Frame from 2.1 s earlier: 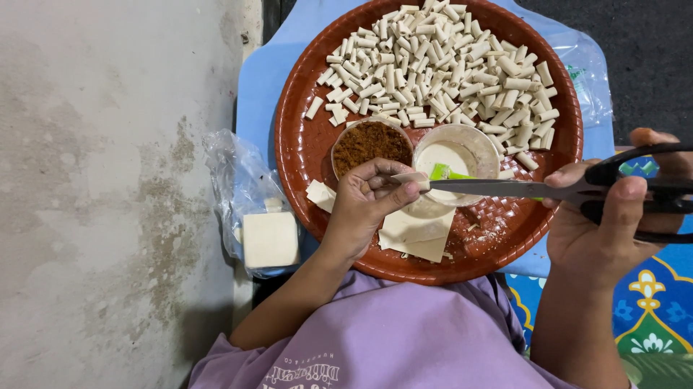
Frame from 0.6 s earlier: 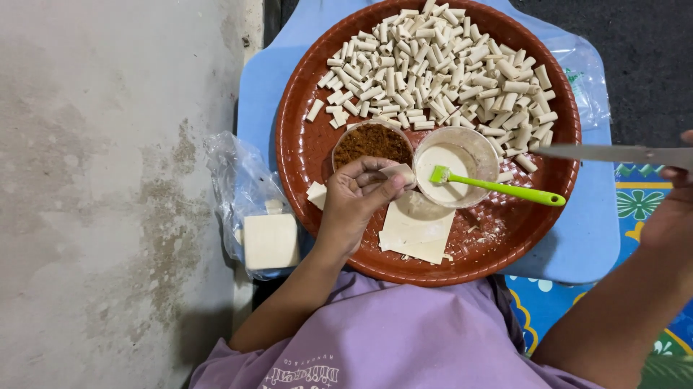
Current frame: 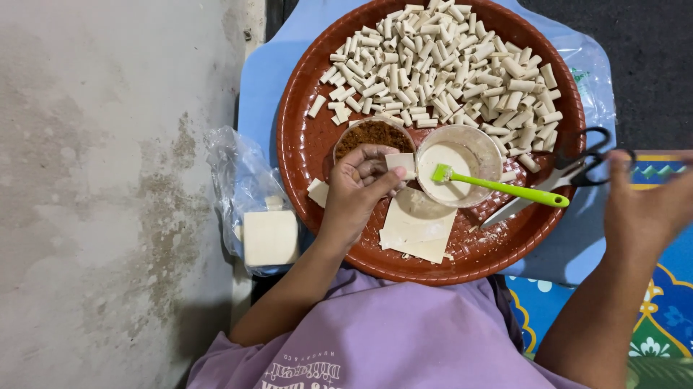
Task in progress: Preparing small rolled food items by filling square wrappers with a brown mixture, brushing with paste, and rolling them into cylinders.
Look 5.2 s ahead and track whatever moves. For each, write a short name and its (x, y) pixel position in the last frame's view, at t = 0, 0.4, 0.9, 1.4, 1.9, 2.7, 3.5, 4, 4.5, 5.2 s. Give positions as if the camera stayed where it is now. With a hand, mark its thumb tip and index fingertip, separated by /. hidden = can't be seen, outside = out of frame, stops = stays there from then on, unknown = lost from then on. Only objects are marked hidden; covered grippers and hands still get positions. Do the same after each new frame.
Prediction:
green pastry brush: (501, 187) (501, 187) (501, 187) (485, 165) (509, 162) (541, 167) (542, 168) (531, 178) (522, 169) (510, 165)
small rolled wrapper: (401, 165) (421, 175) (415, 168) (413, 150) (414, 155) (427, 159) (429, 160) (431, 159) (425, 157) (422, 165)
left hand: (401, 176)/(393, 153) (416, 182)/(395, 140) (409, 169)/(379, 137) (410, 151)/(407, 138) (412, 160)/(410, 142) (420, 168)/(415, 141) (420, 170)/(417, 145) (426, 171)/(422, 143) (420, 164)/(417, 140) (421, 169)/(409, 136)
right hand: (625, 152)/(663, 157) (436, 194)/(445, 156) (469, 182)/(501, 138) (481, 166)/(482, 161) (532, 156)/(528, 154) (589, 174)/(586, 165) (586, 170)/(579, 166) (571, 179)/(565, 172) (544, 154)/(554, 148) (433, 179)/(434, 181)

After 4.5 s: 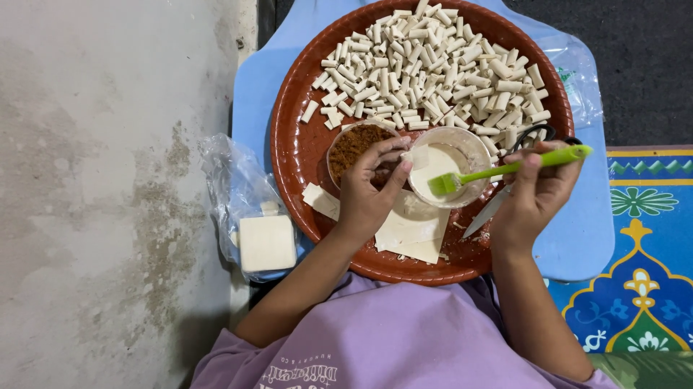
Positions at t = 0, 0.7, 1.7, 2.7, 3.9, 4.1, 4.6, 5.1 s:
green pastry brush: (510, 169) (495, 165) stops
small rolled wrapper: (415, 159) (413, 166) (419, 176) (419, 175) (415, 175) (412, 172) (408, 170) hidden
left hand: (410, 166)/(406, 142) (411, 171)/(399, 138) (412, 177)/(390, 134) (418, 179)/(387, 133) (411, 177)/(376, 132) (408, 172)/(375, 131) (401, 172)/(380, 137) (411, 164)/(399, 144)
right hand: (532, 153)/(541, 147) (423, 180)/(424, 182) (428, 174)/(433, 176) (428, 178)/(433, 171) (420, 193)/(421, 171) (439, 192)/(438, 178) (449, 182)/(442, 172) (458, 175)/(469, 165)

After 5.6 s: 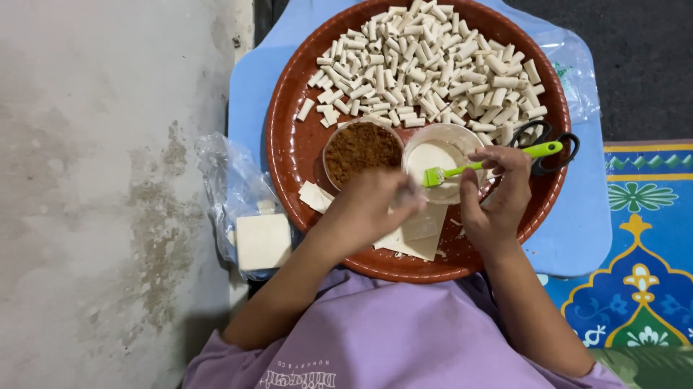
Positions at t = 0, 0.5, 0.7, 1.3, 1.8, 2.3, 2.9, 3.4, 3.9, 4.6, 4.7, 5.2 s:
wrapper strip: (388, 237) (398, 229) (400, 227) (376, 171) (376, 169) (336, 138) (332, 138) (334, 140) (334, 138) (342, 143) (345, 142) (351, 145)
left hand: (414, 202)/(410, 191) (397, 244)/(391, 223) (396, 244)/(393, 225) (374, 169)/(372, 173) (375, 165)/(374, 171) (337, 146)/(335, 141) (336, 148)/(332, 139) (336, 147)/(330, 136) (336, 148)/(326, 137) (341, 150)/(332, 139) (341, 149)/(335, 139) (346, 151)/(348, 142)
right hand: (465, 164)/(480, 153) (469, 162)/(484, 152) (470, 163)/(483, 154) (440, 187)/(417, 174) (444, 186)/(385, 181) (408, 154)/(403, 149) (396, 158)/(396, 154) (395, 153)/(396, 157) (380, 158)/(383, 156) (389, 157)/(394, 152) (392, 151)/(396, 149) (372, 159)/(375, 155)

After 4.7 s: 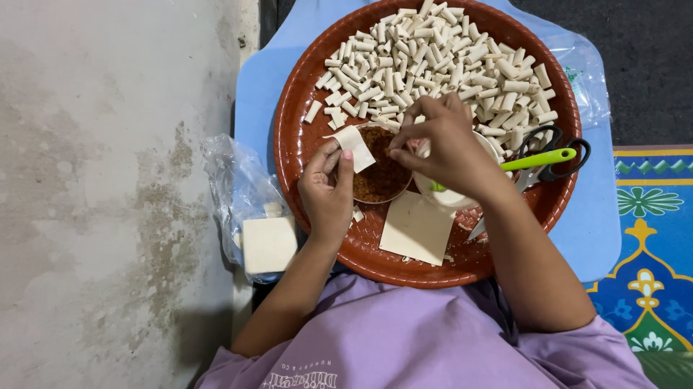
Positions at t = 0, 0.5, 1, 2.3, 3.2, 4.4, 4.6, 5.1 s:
wrapper strip: (353, 147) (359, 149) (360, 150) (364, 153) stops
left hand: (348, 153)/(341, 143) (352, 155)/(354, 145) (354, 155)/(354, 146) (356, 157)/(356, 145) (355, 158)/(355, 147) (351, 156)/(352, 146) (354, 158)/(354, 147) (372, 170)/(358, 151)
right hand: (398, 154)/(402, 152) (378, 163)/(381, 158) (382, 160)/(385, 157) (380, 166)/(384, 161) (390, 167)/(393, 163) (385, 174)/(392, 164) (384, 165)/(393, 164) (385, 168)/(392, 164)

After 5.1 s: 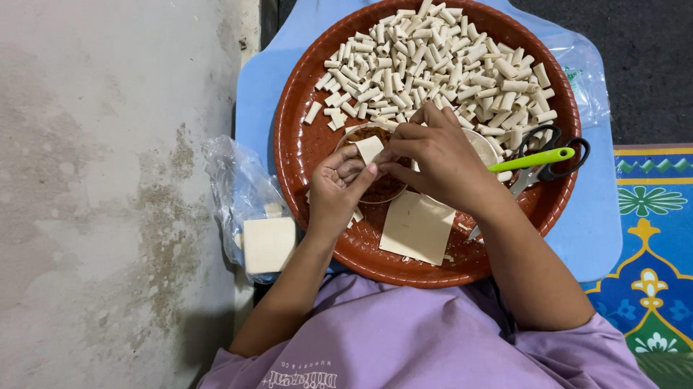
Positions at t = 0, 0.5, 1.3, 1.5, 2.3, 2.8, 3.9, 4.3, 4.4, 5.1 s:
wrapper strip: (369, 151) (367, 150) (368, 149) (369, 150) (378, 158) (383, 161) (380, 158) (384, 170) (387, 175) (390, 181)
left hand: (373, 170)/(359, 151) (368, 163)/(357, 145) (368, 165)/(358, 145) (368, 165)/(360, 148) (369, 162)/(373, 161) (389, 173)/(380, 166) (387, 173)/(382, 170) (387, 173)/(387, 177) (387, 178)/(384, 182) (388, 179)/(388, 185)
right hand: (386, 167)/(393, 164) (385, 164)/(390, 157) (384, 160)/(384, 134) (383, 162)/(385, 127) (389, 170)/(386, 158) (396, 164)/(406, 139) (394, 162)/(402, 137) (388, 182)/(397, 136) (389, 188)/(389, 139) (392, 198)/(399, 132)

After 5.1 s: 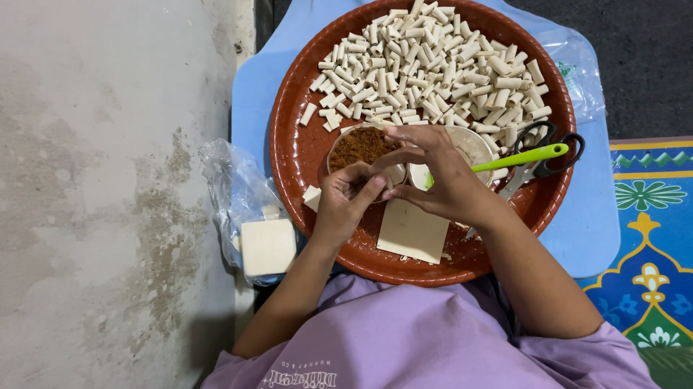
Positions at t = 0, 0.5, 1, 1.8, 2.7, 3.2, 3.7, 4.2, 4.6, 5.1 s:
green pastry brush: (498, 163) (498, 163) (498, 163) (498, 163) (498, 163) (498, 163) (498, 163) (480, 173) (488, 171) (526, 165)
wrapper strip: (384, 179) (368, 155) (362, 150) (374, 153) (384, 179) (366, 157) (371, 155) (384, 163) (390, 160) (419, 163)
left hand: (383, 177)/(382, 184) (371, 168)/(363, 173) (369, 163)/(361, 165) (375, 167)/(352, 140) (380, 180)/(336, 139) (365, 168)/(323, 142) (365, 166)/(324, 145) (381, 170)/(369, 143) (389, 170)/(385, 154) (417, 179)/(414, 155)
right hand: (387, 197)/(391, 131) (381, 186)/(395, 140) (381, 172)/(375, 162) (386, 164)/(394, 131) (383, 185)/(380, 140) (381, 177)/(379, 151) (436, 146)/(476, 118) (477, 167)/(474, 164) (497, 163)/(485, 165) (570, 160)/(562, 153)

